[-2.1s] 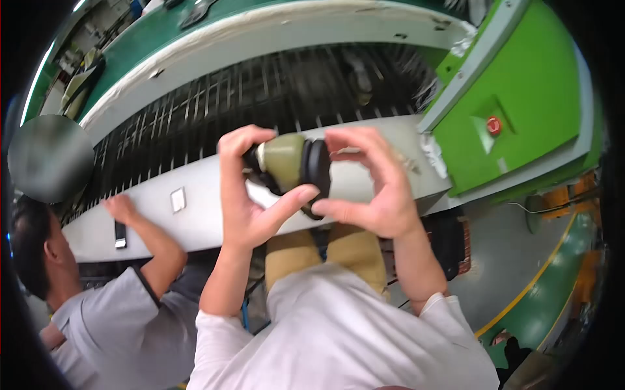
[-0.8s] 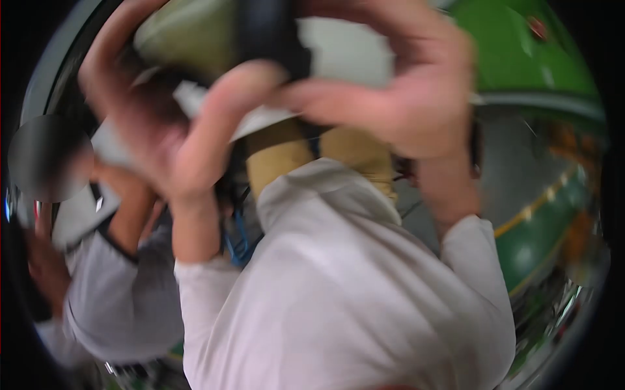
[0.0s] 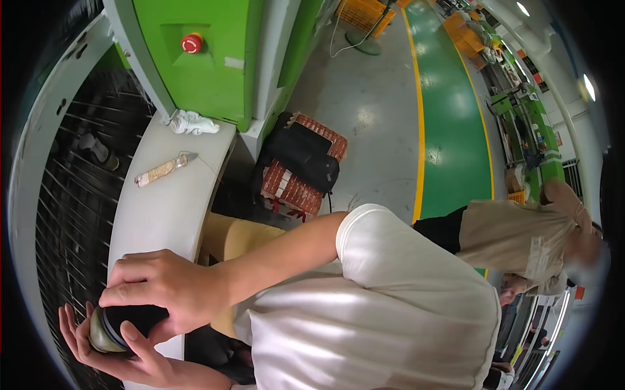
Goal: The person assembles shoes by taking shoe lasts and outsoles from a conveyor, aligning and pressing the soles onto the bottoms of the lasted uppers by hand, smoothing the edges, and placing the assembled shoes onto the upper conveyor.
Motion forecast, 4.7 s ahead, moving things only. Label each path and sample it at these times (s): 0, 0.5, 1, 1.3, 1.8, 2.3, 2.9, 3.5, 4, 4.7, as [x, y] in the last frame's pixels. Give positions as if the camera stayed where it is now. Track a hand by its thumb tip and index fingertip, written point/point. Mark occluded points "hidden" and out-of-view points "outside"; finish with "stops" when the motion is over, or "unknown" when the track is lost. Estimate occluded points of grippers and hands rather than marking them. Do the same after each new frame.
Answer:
black shoe with sole on olive last: [127, 328] [127, 333] [127, 312] [119, 311] [116, 341] [145, 320] [141, 307] [139, 303] [144, 295] [141, 293]
left hand: [114, 322]/[80, 317] [109, 328]/[85, 323] [93, 353]/[83, 325] [100, 342]/[89, 317] [117, 353]/[102, 346] [150, 346]/[138, 339] [156, 326]/[141, 327] [157, 324]/[133, 321] [161, 316]/[135, 310] [157, 312]/[131, 305]
right hand: [157, 344]/[109, 303] [156, 350]/[107, 310] [143, 345]/[99, 324] [153, 337]/[100, 310] [143, 349]/[96, 346] [164, 327]/[137, 320] [155, 289]/[142, 280] [150, 283]/[140, 272] [157, 280]/[141, 273] [148, 278]/[135, 265]

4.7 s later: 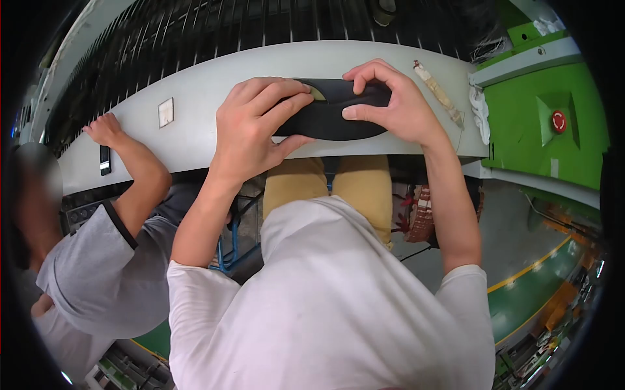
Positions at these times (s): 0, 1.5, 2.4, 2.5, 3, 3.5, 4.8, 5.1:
black shoe with sole on olive last: [327, 109] [337, 114] [337, 117] [332, 116] [328, 116] [327, 119] [361, 127] [347, 121]
left hand: [304, 136]/[308, 99] [299, 129]/[297, 121] [303, 131]/[301, 121] [300, 131]/[295, 123] [298, 133]/[294, 124] [320, 126]/[317, 76] [331, 132]/[343, 86] [366, 117]/[365, 80]
right hand: [350, 115]/[361, 95] [559, 279]/[555, 282] [550, 350]/[552, 351] [559, 325]/[560, 326] [561, 281]/[565, 282] [409, 114]/[426, 82] [391, 128]/[399, 97] [430, 103]/[425, 87]

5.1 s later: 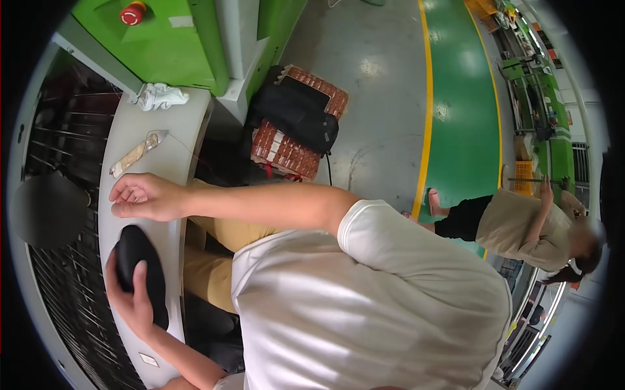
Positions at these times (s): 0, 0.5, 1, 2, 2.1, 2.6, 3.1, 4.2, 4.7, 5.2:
black shoe with sole on olive last: [142, 276] [137, 268] [131, 283] [130, 265] [129, 263] [127, 257] [118, 278] [142, 307] [147, 313] [117, 330]
left hand: [136, 264]/[114, 250] [146, 320]/[133, 317] [144, 296]/[123, 288] [141, 276]/[127, 282] [142, 275]/[127, 281] [142, 272]/[125, 279] [107, 284]/[112, 274] [163, 318]/[134, 316] [170, 318]/[142, 321] [155, 365]/[137, 364]
right hand: [117, 215]/[113, 201] [127, 250]/[110, 227] [145, 283]/[130, 275] [144, 247]/[136, 242] [145, 248]/[140, 242] [140, 246]/[138, 237] [99, 250]/[76, 228] [158, 294]/[123, 287] [163, 304]/[125, 290] [119, 229]/[100, 201]

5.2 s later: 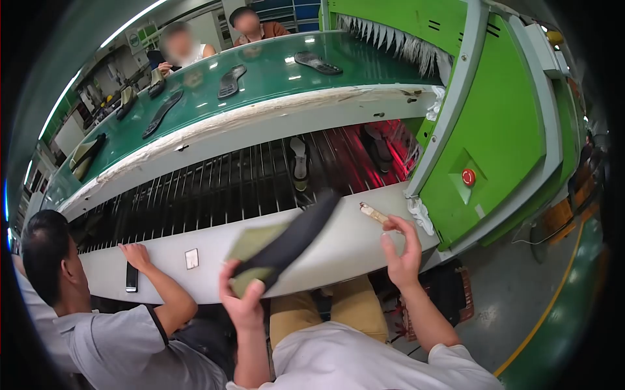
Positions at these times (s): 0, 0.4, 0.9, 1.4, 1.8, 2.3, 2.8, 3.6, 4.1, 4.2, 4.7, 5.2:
black shoe with sole on olive last: [281, 246] [106, 96] [113, 116] [119, 131] [119, 131] [119, 131] [119, 131] [119, 131] [119, 131] [119, 131] [119, 131] hidden
black upper on olive last with grey insole: [299, 162] [299, 162] [299, 162] [299, 162] [299, 162] [299, 162] [299, 162] [278, 191] [303, 235] [301, 241] [288, 224] [285, 233]
black outsole: [162, 114] [162, 114] [162, 114] [256, 78] [312, 68] [374, 203] [350, 219] [350, 219] [348, 221] [348, 220] [351, 219] [352, 225]
left hand: [258, 284]/[234, 260] [109, 100]/[92, 99] [145, 124]/[145, 119] [241, 89]/[240, 83] [294, 78]/[285, 64] [344, 249]/[342, 236] [301, 201]/[299, 192] [272, 195]/[265, 183] [314, 260]/[308, 227] [316, 237]/[301, 202] [291, 211]/[262, 185] [287, 219]/[273, 191]
right hand: [378, 240]/[389, 221] [390, 261]/[391, 252] [383, 274]/[384, 268] [381, 278]/[382, 274] [385, 286]/[386, 282] [362, 237]/[363, 214] [352, 218]/[355, 213] [349, 217]/[353, 215] [351, 220]/[353, 215] [351, 219]/[353, 215] [354, 218]/[359, 213] [357, 222]/[351, 209]

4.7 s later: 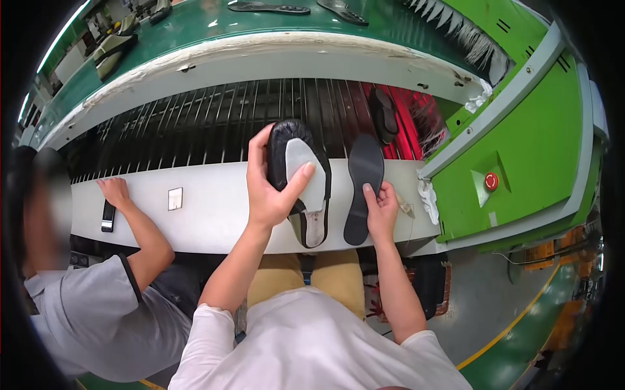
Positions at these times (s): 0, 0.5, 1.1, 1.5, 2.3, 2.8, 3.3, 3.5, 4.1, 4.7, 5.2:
black upper on olive last with grey insole: [302, 180] [302, 192] [301, 195] [301, 198] [293, 184] [287, 193] [282, 159] [282, 159] [285, 163] stops
black outsole: [363, 187] [375, 197] [363, 199] [357, 206] [378, 197] [327, 208] [306, 214] [305, 214] [308, 218] stops
left hand: [311, 166]/[279, 127] [307, 176]/[294, 137] [301, 178]/[303, 143] [307, 173]/[307, 156] [298, 151]/[297, 140] [231, 150]/[302, 149] [203, 171]/[303, 157] [205, 173]/[305, 158] [205, 179]/[309, 162] [239, 170]/[310, 162] [242, 172]/[312, 163]
right hand: [366, 186]/[371, 181] [380, 196]/[375, 178] [375, 200]/[371, 189] [368, 207]/[364, 195] [392, 195]/[385, 177] [345, 206]/[343, 208] [321, 213]/[327, 222] [322, 213]/[326, 222] [324, 218]/[328, 226] [329, 222]/[335, 229] [327, 224]/[334, 229]

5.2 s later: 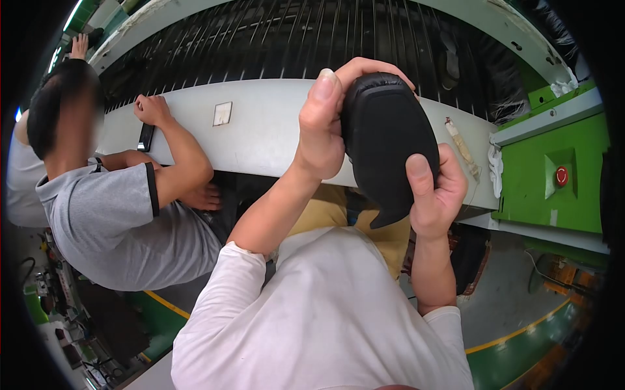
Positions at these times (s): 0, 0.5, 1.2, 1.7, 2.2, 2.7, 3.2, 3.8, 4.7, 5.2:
black upper on olive last with grey insole: [367, 81] [368, 81] [376, 84] [380, 101] [356, 100] [361, 154] [356, 157] [369, 151] [331, 122] [353, 131]
black outsole: [389, 149] [389, 148] [390, 150] [389, 164] [375, 156] [383, 112] [380, 115] [389, 103] [342, 158] [345, 160]
left hand: [316, 65]/[403, 79] [315, 64]/[403, 77] [354, 91]/[404, 84] [383, 128]/[401, 97] [368, 114]/[395, 97] [316, 36]/[384, 49] [340, 69]/[364, 87] [328, 59]/[371, 55] [326, 137]/[329, 103] [326, 134]/[327, 112]
right hand: [410, 160]/[413, 169] [412, 158]/[415, 169] [412, 160]/[414, 169] [404, 171]/[408, 176] [389, 166]/[398, 169] [365, 94]/[391, 97] [362, 104]/[391, 104] [374, 95]/[393, 79] [351, 157]/[373, 148] [361, 157]/[386, 155]

